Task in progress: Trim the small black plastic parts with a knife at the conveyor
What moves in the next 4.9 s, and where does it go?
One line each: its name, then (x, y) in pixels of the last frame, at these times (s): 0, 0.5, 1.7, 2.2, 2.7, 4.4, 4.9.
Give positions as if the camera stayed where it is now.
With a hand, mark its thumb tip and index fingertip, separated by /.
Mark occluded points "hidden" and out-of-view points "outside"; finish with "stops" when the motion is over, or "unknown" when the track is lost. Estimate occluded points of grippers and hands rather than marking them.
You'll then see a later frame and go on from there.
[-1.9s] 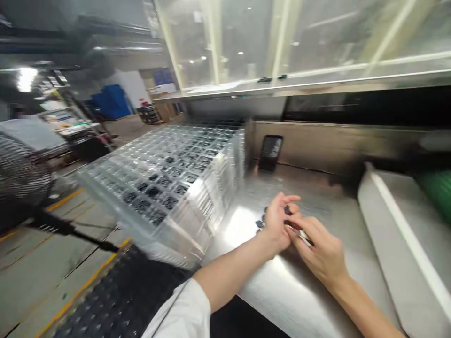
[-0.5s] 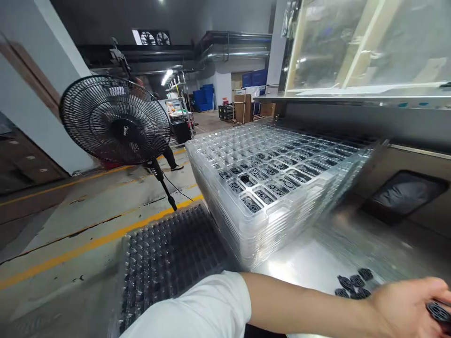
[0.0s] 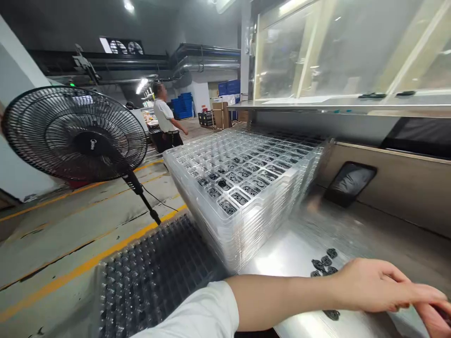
small trimming knife: hidden outside (440, 313) (440, 312) (440, 314) hidden hidden

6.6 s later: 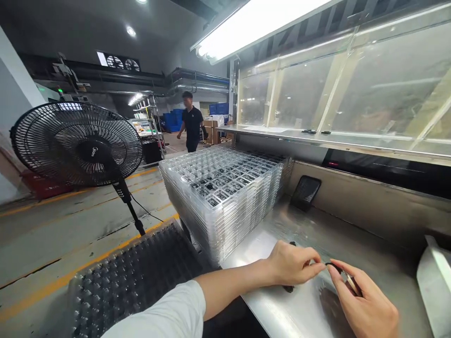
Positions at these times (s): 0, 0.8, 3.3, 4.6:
small trimming knife: (350, 283) (338, 277) hidden (329, 280)
left hand: (325, 272)/(316, 263) (238, 161)/(237, 164) (265, 154)/(264, 150) (255, 151)/(257, 151)

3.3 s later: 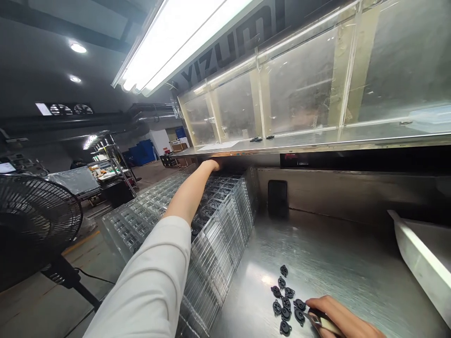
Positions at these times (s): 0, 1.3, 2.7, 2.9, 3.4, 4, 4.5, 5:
small trimming knife: hidden (331, 318) (336, 317) (329, 318) (326, 320) (347, 314) (375, 322) (360, 314)
handful of small black plastic parts: hidden hidden hidden hidden hidden hidden (336, 291) (336, 301)
left hand: (227, 170)/(226, 166) (213, 172)/(217, 171) (218, 176)/(217, 171) unknown

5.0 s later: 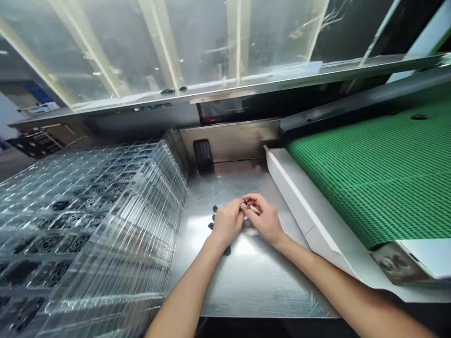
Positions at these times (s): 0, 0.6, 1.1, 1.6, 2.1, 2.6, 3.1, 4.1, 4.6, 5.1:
small trimming knife: (254, 207) (252, 209) (251, 208) (250, 211) (256, 205) hidden hidden (242, 206) stops
handful of small black plastic parts: (243, 208) (238, 206) (238, 205) (240, 209) (243, 204) (240, 202) (238, 200) stops
left hand: (241, 208)/(246, 206) (240, 199)/(239, 203) (237, 197)/(240, 202) (241, 200)/(240, 204) (242, 203)/(248, 195) unknown

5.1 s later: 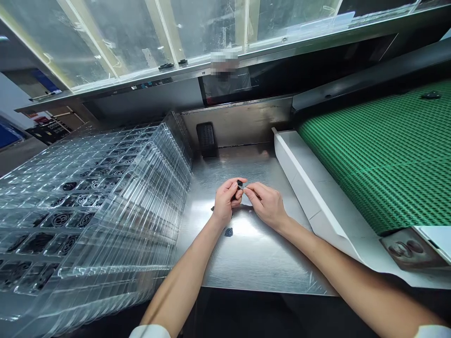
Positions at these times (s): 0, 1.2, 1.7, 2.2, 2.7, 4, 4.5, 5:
small trimming knife: (247, 190) (248, 189) (257, 192) (259, 191) (252, 197) (258, 190) (255, 191) (264, 186)
handful of small black plastic parts: (240, 184) (239, 185) (243, 189) (237, 195) (232, 192) (240, 190) (242, 193) (248, 188)
left hand: (240, 182)/(245, 181) (241, 183)/(246, 181) (246, 185)/(252, 184) (241, 181)/(243, 182) (229, 179)/(230, 182) (241, 183)/(243, 184) (245, 184)/(243, 180) (250, 188)/(251, 182)

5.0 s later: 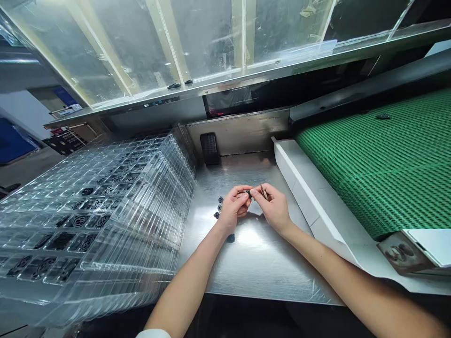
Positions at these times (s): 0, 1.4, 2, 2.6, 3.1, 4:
small trimming knife: (264, 192) (262, 195) (260, 195) (258, 195) (258, 196) (248, 195)
left hand: (250, 194)/(252, 189) (248, 194)/(250, 190) (246, 193)/(251, 189) (244, 192)/(246, 190) (245, 191)/(246, 189) (242, 190)/(242, 187)
right hand: (251, 189)/(254, 197) (248, 192)/(250, 187) (247, 192)/(250, 197) (246, 194)/(247, 195) (248, 194)/(247, 196) (249, 196)/(245, 198)

